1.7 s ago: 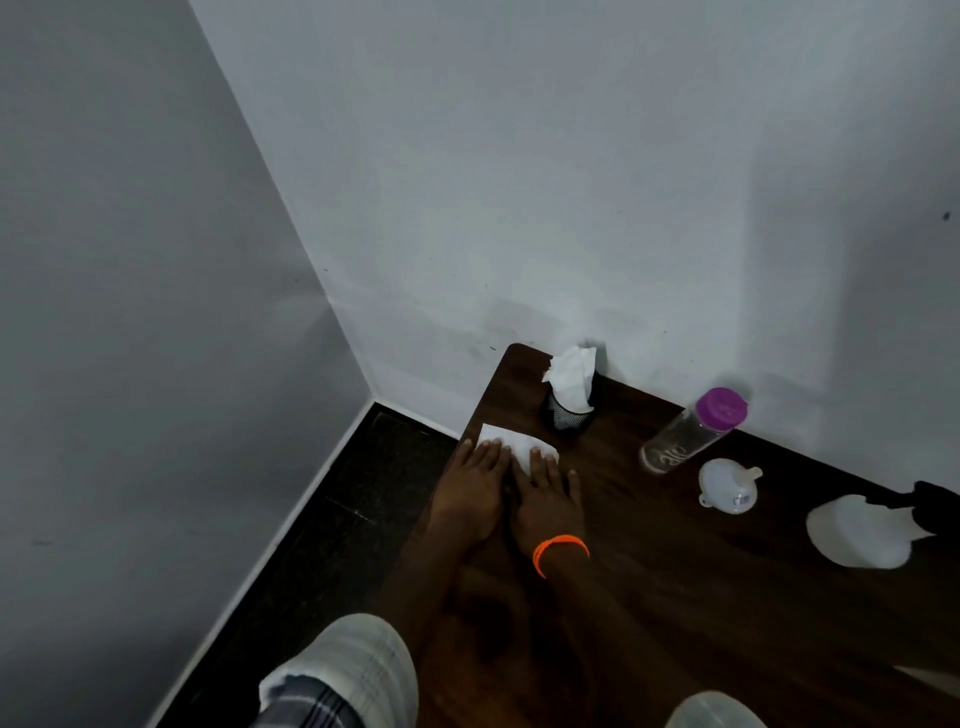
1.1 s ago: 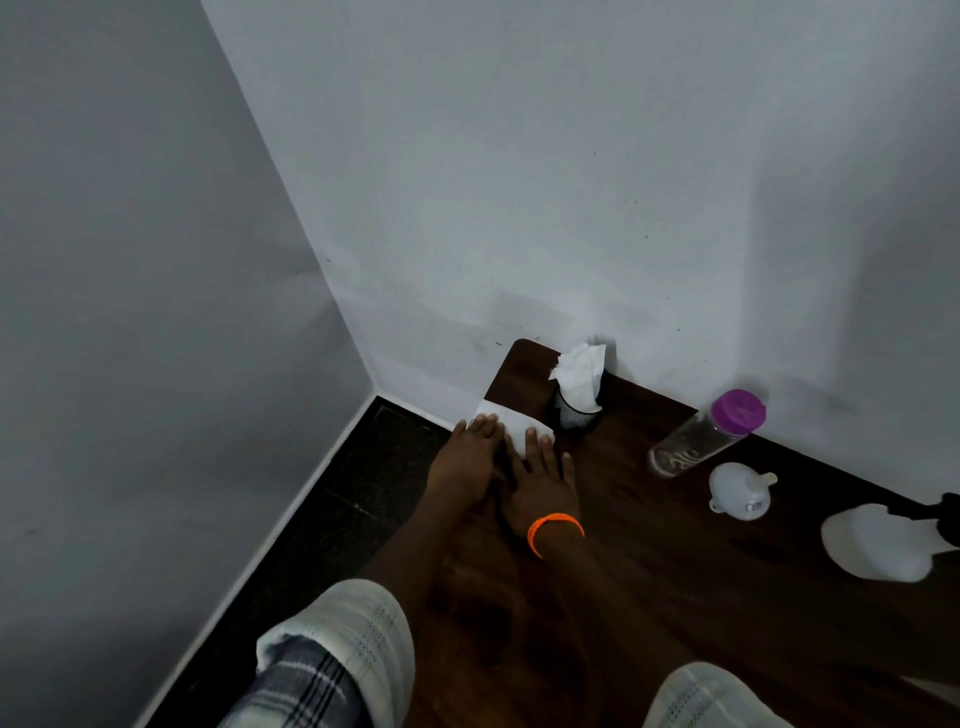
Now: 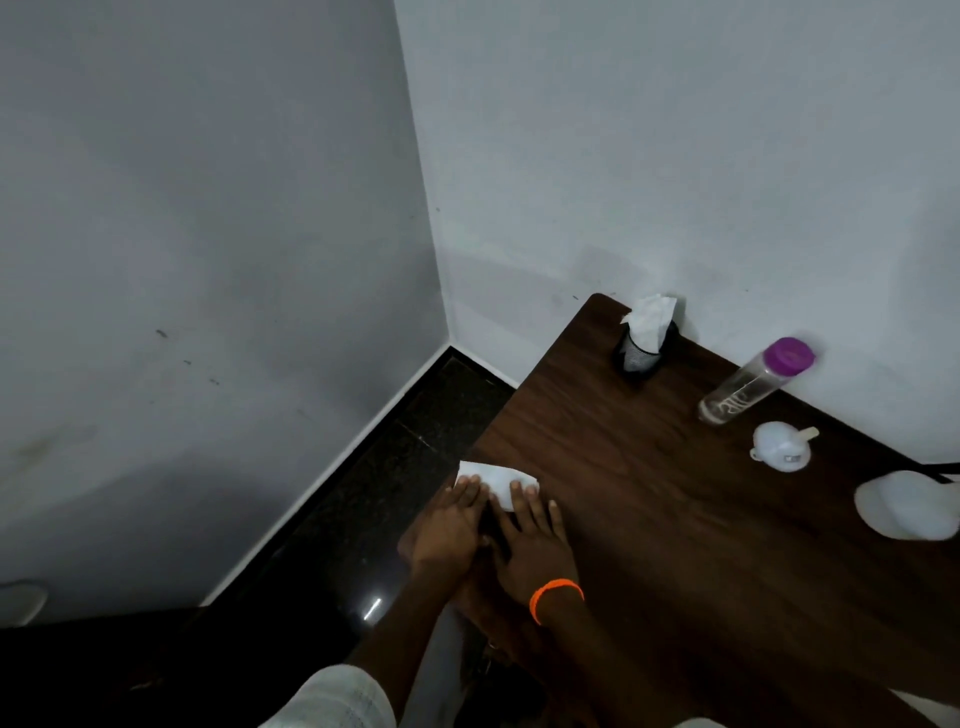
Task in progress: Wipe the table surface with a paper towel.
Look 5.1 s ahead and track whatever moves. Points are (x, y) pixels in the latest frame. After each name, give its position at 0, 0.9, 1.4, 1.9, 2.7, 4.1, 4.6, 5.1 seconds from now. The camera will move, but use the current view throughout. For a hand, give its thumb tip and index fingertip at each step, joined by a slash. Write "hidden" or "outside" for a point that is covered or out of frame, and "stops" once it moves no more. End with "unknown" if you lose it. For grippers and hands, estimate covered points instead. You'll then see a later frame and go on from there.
folded white paper towel: (497, 485) (578, 492) (608, 408) (652, 402) (618, 538) (727, 475) (777, 492) (772, 596)
left hand: (487, 530)/(483, 477) (568, 528)/(564, 483) (591, 429)/(595, 398) (629, 423)/(638, 393) (597, 576)/(603, 529) (709, 501)/(716, 463) (754, 520)/(762, 484) (749, 632)/(760, 587)
right hand: (491, 549)/(495, 511) (572, 554)/(576, 510) (601, 441)/(608, 411) (643, 434)/(649, 406) (605, 593)/(613, 547) (720, 517)/(723, 478) (768, 531)/(772, 494) (750, 646)/(766, 602)

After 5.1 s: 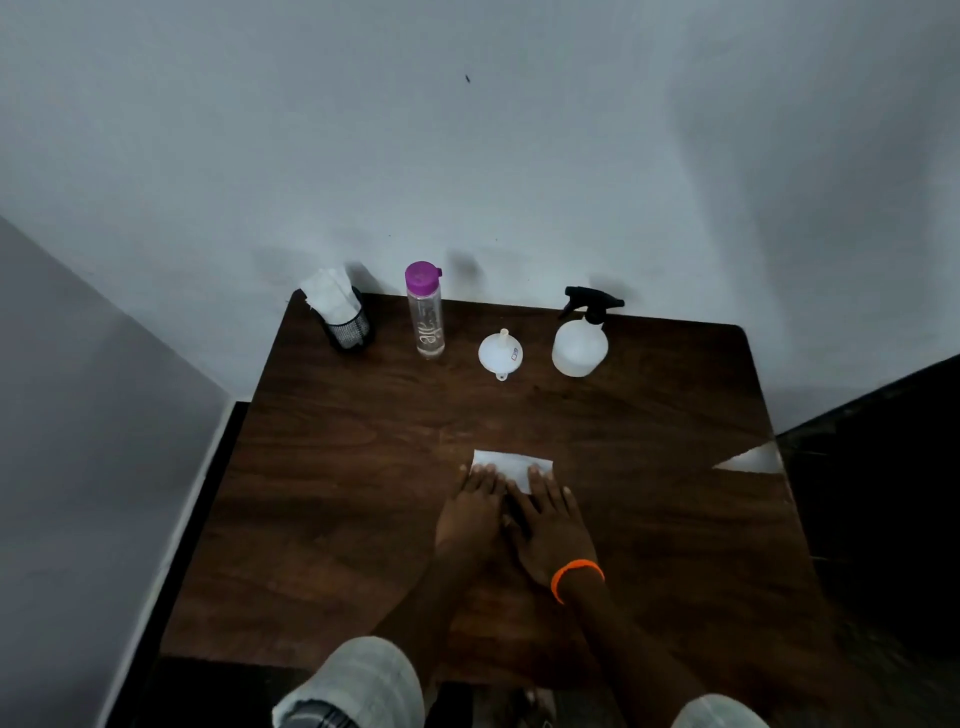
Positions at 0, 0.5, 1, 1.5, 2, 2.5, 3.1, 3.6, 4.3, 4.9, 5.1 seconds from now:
folded white paper towel: (511, 470) (523, 571) (561, 508) (562, 400) (610, 408) (613, 505) (666, 577) (674, 469) (673, 374) (722, 435) (728, 476)
left hand: (503, 509)/(503, 468) (532, 638)/(516, 571) (558, 550)/(548, 505) (555, 433)/(555, 397) (601, 441)/(602, 406) (604, 549)/(601, 502) (655, 648)/(636, 609) (677, 515)/(663, 470) (669, 404)/(666, 372) (713, 470)/(708, 438) (718, 514)/(714, 479)
right hand: (510, 519)/(512, 477) (534, 643)/(528, 588) (569, 577)/(564, 535) (563, 435)/(564, 403) (612, 444)/(611, 413) (609, 566)/(613, 524) (678, 641)/(673, 595) (690, 510)/(679, 473) (686, 399)/(673, 381) (727, 473)/(720, 447) (728, 521)/(728, 488)

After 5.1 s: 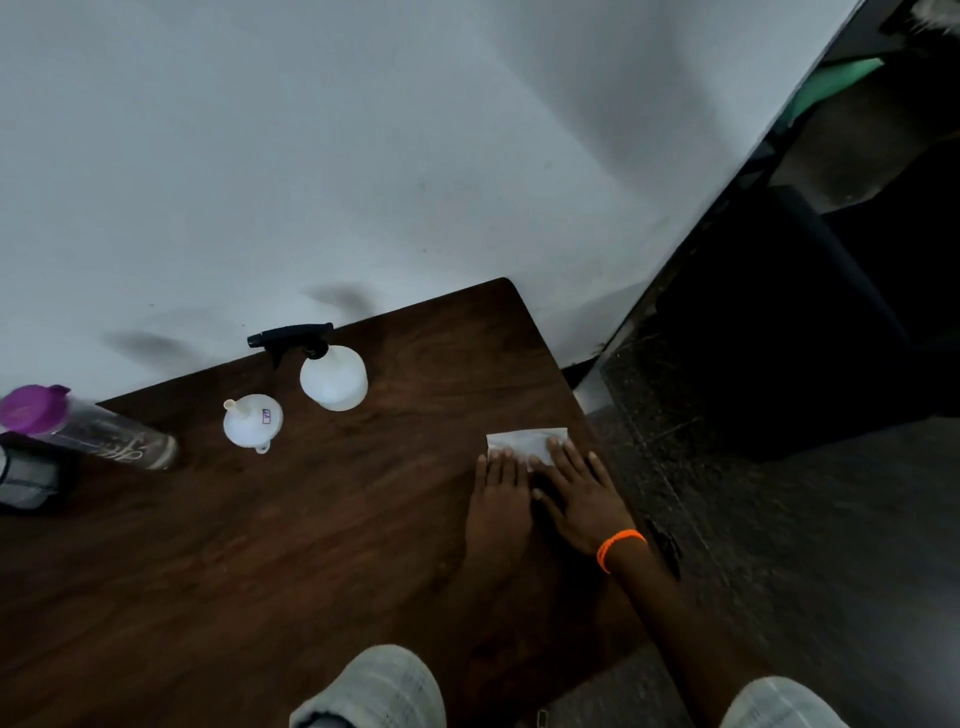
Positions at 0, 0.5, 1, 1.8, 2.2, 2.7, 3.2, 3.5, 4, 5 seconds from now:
folded white paper towel: (526, 446) (603, 550) (587, 471) (477, 352) (443, 416) (485, 554) (562, 610) (562, 614) (554, 599) (737, 580)
left hand: (526, 492)/(516, 454) (601, 638)/(576, 611) (597, 518)/(584, 477) (474, 381)/(471, 348) (444, 460)/(435, 419) (501, 641)/(475, 567) (560, 709)/(553, 666) (540, 665)/(533, 618) (553, 607)/(566, 603) (729, 585)/(732, 591)
right hand: (540, 491)/(534, 455) (621, 614)/(611, 569) (602, 511)/(591, 483) (484, 387)/(481, 352) (453, 464)/(445, 422) (509, 611)/(491, 569) (611, 630)/(599, 596) (589, 617)/(586, 594) (556, 621)/(545, 593) (747, 570)/(747, 570)

